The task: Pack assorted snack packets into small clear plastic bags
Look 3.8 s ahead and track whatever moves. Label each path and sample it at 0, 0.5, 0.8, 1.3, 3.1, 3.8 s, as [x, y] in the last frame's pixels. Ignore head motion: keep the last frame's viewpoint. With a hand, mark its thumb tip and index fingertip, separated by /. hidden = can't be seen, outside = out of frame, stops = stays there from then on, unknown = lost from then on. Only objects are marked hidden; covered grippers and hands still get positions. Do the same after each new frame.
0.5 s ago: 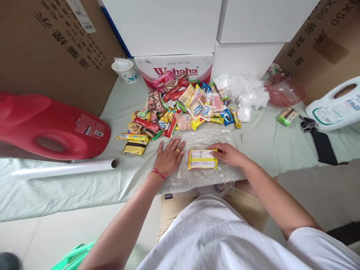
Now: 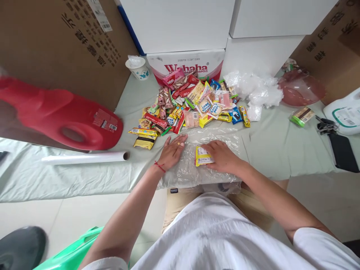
clear plastic film sheet: [207, 167] [204, 162] [204, 162] [207, 153] [201, 157] [212, 151]
left hand: [182, 144]/[187, 137] [172, 162]/[175, 147] [179, 189]/[189, 185] [179, 155]/[178, 157] [166, 137]/[172, 141] [197, 161]/[198, 162]
right hand: [206, 165]/[201, 147] [217, 166]/[213, 147] [239, 185]/[227, 179] [233, 153]/[237, 160] [207, 169]/[196, 168] [207, 171]/[199, 170]

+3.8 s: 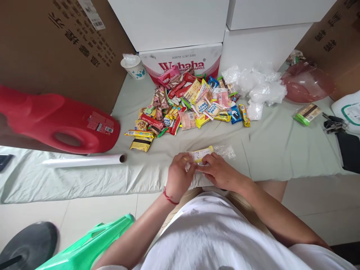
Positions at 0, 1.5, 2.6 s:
clear plastic film sheet: [207, 155] [187, 154] [227, 141]
left hand: [193, 164]/[194, 165] [194, 175]/[199, 158] [213, 148]/[212, 146]
right hand: [204, 173]/[195, 172] [193, 165]/[192, 154] [244, 158]/[234, 152]

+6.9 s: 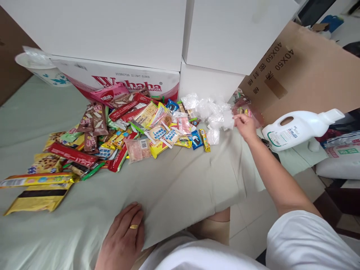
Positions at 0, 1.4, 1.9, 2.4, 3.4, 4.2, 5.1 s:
clear plastic film sheet: [213, 136] [187, 156] [188, 156] [193, 154] [204, 176] [210, 177] [202, 168]
crumpled clear plastic wad: [226, 120] [211, 171] [212, 136] stops
left hand: [141, 219]/[147, 213] [176, 164]/[172, 166] [178, 169]/[176, 160] [176, 165]/[170, 163] [203, 198]/[196, 192] [178, 171]/[185, 178] [184, 178]/[181, 179]
right hand: [235, 118]/[232, 118] [222, 176]/[224, 175] unknown

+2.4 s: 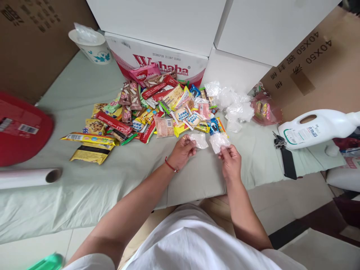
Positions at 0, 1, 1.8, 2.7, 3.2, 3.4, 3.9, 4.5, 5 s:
clear plastic film sheet: [207, 141] [216, 162] [221, 163] [214, 155] [210, 155] [216, 147] [205, 148] [197, 156] [189, 162]
left hand: [199, 142]/[191, 142] [221, 173]/[213, 169] [201, 147]/[205, 156] [205, 155]/[200, 157] [201, 146]/[203, 152] [194, 142]/[201, 150] [213, 170]/[208, 173] [166, 155]/[168, 154] [144, 180]/[152, 180]
right hand: [222, 146]/[223, 147] [229, 167]/[228, 163] [233, 156]/[233, 156] [227, 153]/[228, 156] [229, 152]/[228, 155] [235, 146]/[235, 150] [222, 157]/[223, 154] [233, 166]/[231, 162] [228, 158]/[227, 154]

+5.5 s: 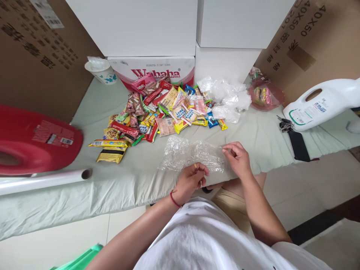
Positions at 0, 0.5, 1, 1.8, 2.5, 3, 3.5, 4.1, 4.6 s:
clear plastic film sheet: [193, 156] [190, 158] [191, 160] [193, 157] [192, 159] [188, 159] [196, 162] [192, 146] [189, 143]
left hand: [206, 173]/[207, 174] [217, 164]/[215, 164] [219, 165]/[216, 167] [219, 181]/[215, 169] [214, 166]/[215, 166] [206, 161]/[205, 163] [172, 145]/[171, 151] [161, 142]/[160, 145] [162, 137]/[160, 141]
right hand: [224, 150]/[222, 150] [227, 168]/[222, 165] [224, 169]/[221, 169] [225, 157]/[225, 159] [219, 166]/[218, 167] [214, 164]/[213, 162] [223, 163]/[226, 166] [218, 139]/[220, 139] [198, 131]/[199, 132]

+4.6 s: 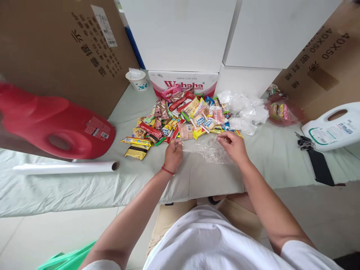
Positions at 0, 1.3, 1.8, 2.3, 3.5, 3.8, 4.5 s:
clear plastic film sheet: [207, 149] [214, 160] [206, 169] [208, 165] [212, 166] [212, 169] [217, 173]
left hand: [183, 141]/[180, 144] [206, 166]/[202, 173] [179, 171]/[171, 178] [198, 193]/[201, 181] [195, 187]/[192, 190] [194, 189]/[194, 193] [191, 168]/[187, 171]
right hand: [218, 139]/[218, 140] [228, 171]/[230, 176] [237, 170]/[240, 173] [233, 168]/[238, 174] [237, 176]/[242, 180] [221, 186]/[218, 182] [201, 213]/[200, 216]

